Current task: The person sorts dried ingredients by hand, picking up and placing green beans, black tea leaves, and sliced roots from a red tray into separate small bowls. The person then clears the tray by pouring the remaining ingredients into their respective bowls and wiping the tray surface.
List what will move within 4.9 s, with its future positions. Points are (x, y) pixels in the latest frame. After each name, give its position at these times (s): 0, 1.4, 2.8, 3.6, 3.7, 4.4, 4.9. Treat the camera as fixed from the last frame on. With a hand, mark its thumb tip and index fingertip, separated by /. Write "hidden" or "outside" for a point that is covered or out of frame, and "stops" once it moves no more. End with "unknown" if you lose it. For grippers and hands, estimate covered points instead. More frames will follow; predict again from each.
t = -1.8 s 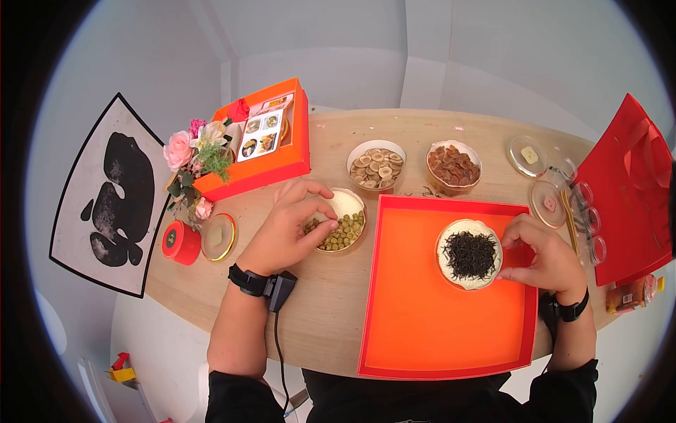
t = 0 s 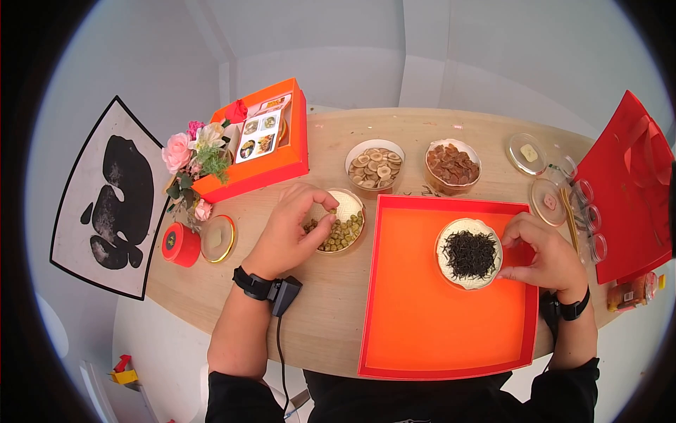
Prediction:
gold paper ring: (469, 255) (469, 255) (448, 261) (404, 251) (406, 247) (418, 237) (556, 129)
round container with cream liner: (469, 255) (469, 255) (450, 258) (411, 249) stops
black tea leaves: (469, 255) (469, 255) (453, 256) (412, 242) stops
left hand: (329, 218)/(330, 205) (327, 213)/(327, 205) (304, 194)/(310, 201) (294, 193)/(302, 202) (295, 193)/(301, 201) (296, 193)/(304, 202) (301, 193)/(307, 204)

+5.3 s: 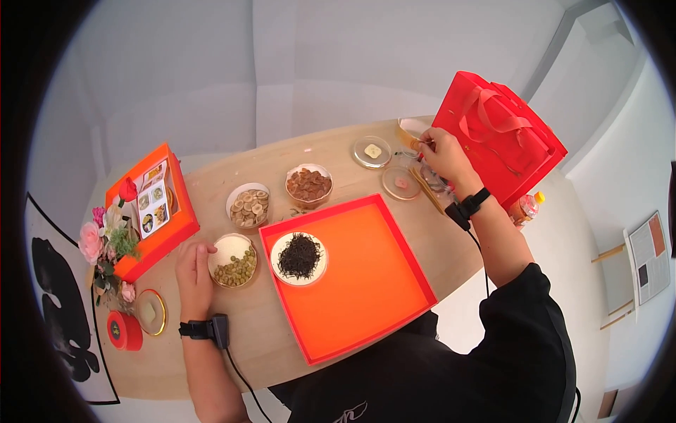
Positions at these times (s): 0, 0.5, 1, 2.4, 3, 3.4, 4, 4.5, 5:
gold paper ring: (416, 134) (409, 154) stops
round container with cream liner: (299, 258) (299, 258) (299, 259) (298, 258) (302, 269) (297, 259) (297, 256) (307, 251) (338, 244)
black tea leaves: (299, 256) (299, 256) (297, 257) (292, 252) (294, 264) (288, 253) (280, 249) (275, 243) (282, 241)
right hand: (421, 146)/(424, 142) (378, 197)/(375, 180) (325, 284)/(320, 276) (331, 271)/(326, 261) (338, 277)/(323, 263) (332, 267)/(319, 253) (332, 262)/(317, 250) (342, 257)/(329, 245) (370, 252)/(359, 237)

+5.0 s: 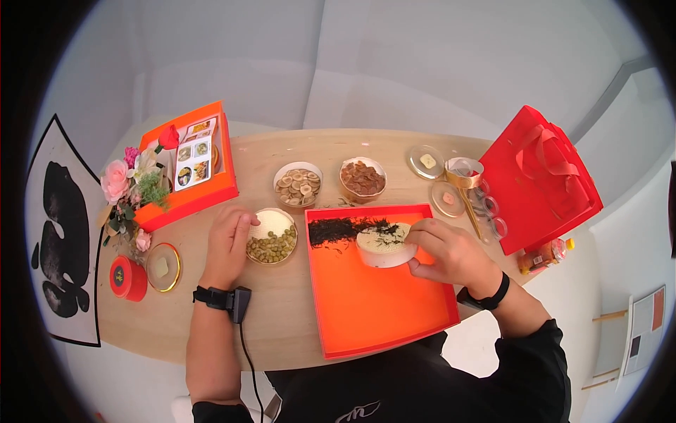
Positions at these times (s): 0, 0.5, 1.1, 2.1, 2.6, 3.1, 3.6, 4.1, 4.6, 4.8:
round container with cream liner: (386, 244) (417, 236) (418, 227) (392, 237) (386, 234) (382, 234) (379, 231) (386, 233) (385, 256) (398, 265)
left hand: (246, 215)/(252, 224) (246, 215)/(251, 224) (245, 215)/(251, 224) (245, 215)/(251, 223) (246, 215)/(252, 223) (245, 215)/(251, 223) (245, 214)/(251, 223) (245, 214)/(252, 223) (252, 218)/(255, 224) (299, 246)/(303, 225)
right hand: (416, 259)/(412, 243) (442, 248)/(439, 231) (441, 242)/(440, 227) (418, 253)/(418, 237) (412, 257)/(413, 241) (407, 257)/(407, 243) (408, 257)/(407, 243) (413, 256)/(413, 242) (414, 274)/(412, 261) (419, 281)/(416, 268)

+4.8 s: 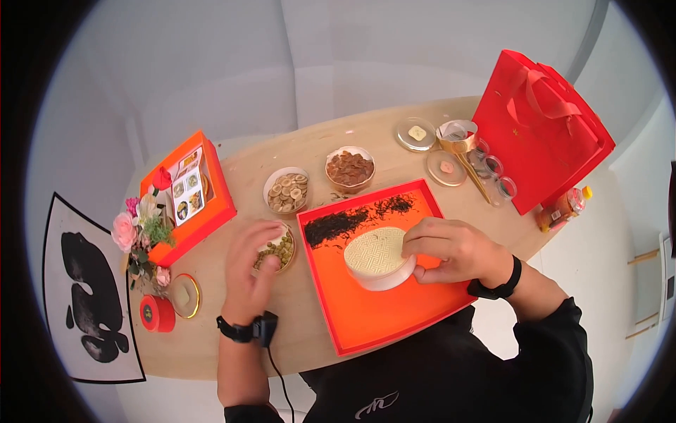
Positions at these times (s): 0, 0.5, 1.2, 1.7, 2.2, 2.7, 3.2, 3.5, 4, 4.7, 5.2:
round container with cream liner: (379, 258) (403, 255) (408, 247) (395, 249) (357, 287) (216, 291) (225, 294) stops
left hand: (282, 256)/(284, 234) (383, 259)/(383, 222) (394, 272)/(389, 224) (386, 290)/(370, 230) (333, 305)/(339, 288) (221, 313)/(213, 292) (248, 316)/(228, 291) (335, 315)/(339, 292) (329, 303)/(335, 300) (320, 305)/(326, 304) (322, 305)/(326, 307)
right hand: (417, 266)/(408, 254) (439, 265)/(435, 254) (445, 258)/(442, 245) (434, 266)/(426, 253) (405, 291)/(393, 275) (346, 276)/(327, 237) (341, 263)/(337, 219) (352, 258)/(352, 215) (327, 271)/(318, 231) unknown

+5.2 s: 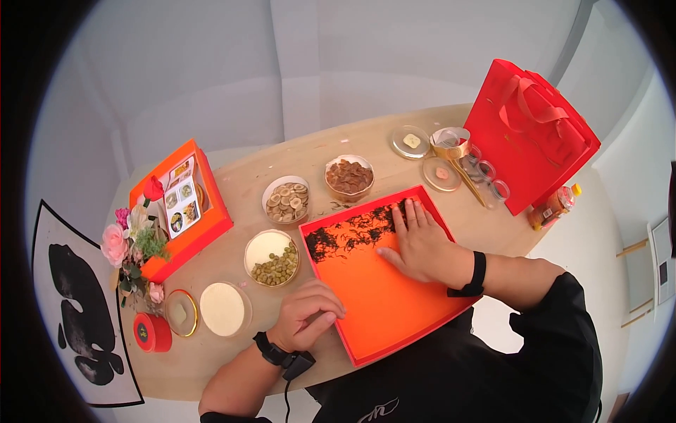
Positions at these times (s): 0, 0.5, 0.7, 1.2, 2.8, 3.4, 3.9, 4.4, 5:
right hand: (381, 248)/(397, 206) (365, 264)/(371, 217) (354, 274)/(352, 228) (328, 281)/(318, 238) (383, 251)/(387, 210) (386, 250)/(400, 208) (387, 248)/(387, 212) (375, 266)/(372, 224) (343, 285)/(332, 241)

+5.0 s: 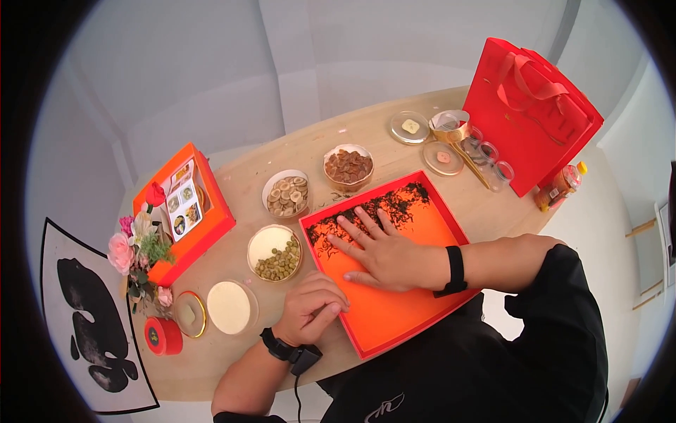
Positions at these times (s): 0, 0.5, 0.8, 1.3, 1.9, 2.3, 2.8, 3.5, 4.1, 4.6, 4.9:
left hand: (340, 305)/(341, 309) (341, 304)/(342, 309) (342, 304)/(344, 308) (343, 304)/(347, 307) (277, 261)/(254, 243) (306, 279)/(270, 224) (306, 272)/(294, 234) (306, 264)/(291, 234) (306, 256)/(294, 245) (302, 251)/(294, 244) (302, 251)/(294, 244)
right hand: (347, 276)/(333, 233) (352, 271)/(344, 227) (372, 254)/(369, 207) (401, 211)/(395, 181) (417, 160)/(429, 175) (425, 163)/(428, 178) (422, 168)/(429, 184) (418, 175)/(429, 186) stops

